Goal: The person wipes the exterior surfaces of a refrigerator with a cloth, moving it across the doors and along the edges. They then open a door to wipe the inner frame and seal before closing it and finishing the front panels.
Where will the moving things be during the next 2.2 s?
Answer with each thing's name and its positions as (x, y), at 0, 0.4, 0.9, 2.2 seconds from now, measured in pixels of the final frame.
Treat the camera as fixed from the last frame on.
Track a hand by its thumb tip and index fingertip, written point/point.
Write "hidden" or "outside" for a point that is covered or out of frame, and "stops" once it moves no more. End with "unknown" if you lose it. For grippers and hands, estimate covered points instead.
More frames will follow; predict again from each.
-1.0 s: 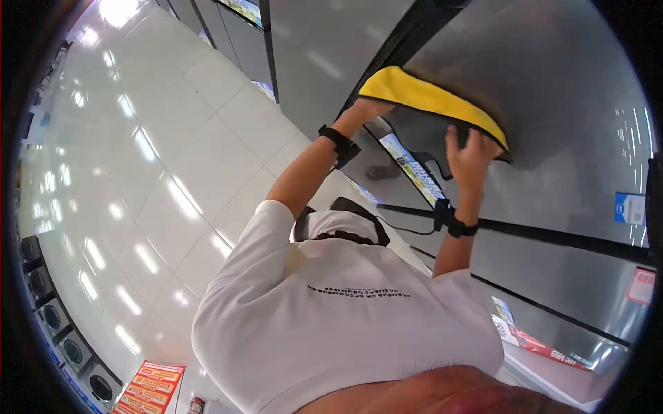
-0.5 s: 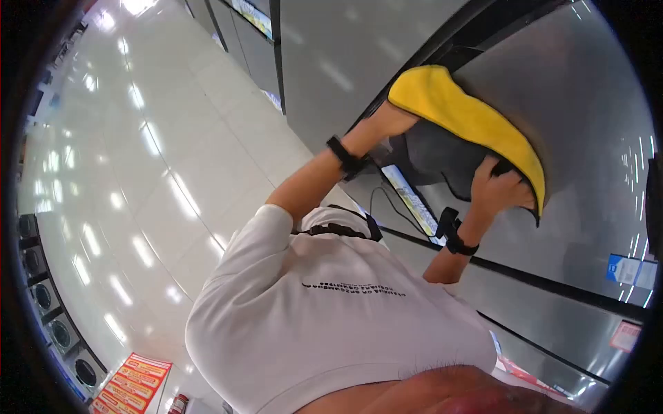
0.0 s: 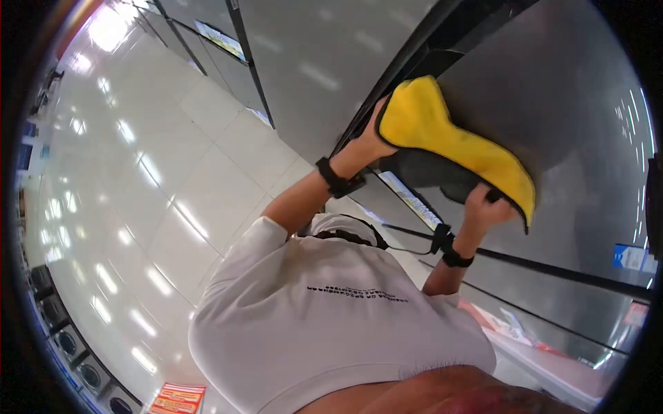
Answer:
yellow and gray cleaning cloth: (456, 150) (498, 148) (426, 142) (401, 145)
left hand: (418, 139)/(421, 104) (455, 134)/(460, 107) (394, 167)/(400, 149) (396, 172)/(404, 149)
right hand: (488, 173)/(506, 165) (522, 163)/(550, 154) (418, 139)/(429, 141) (396, 158)/(404, 150)

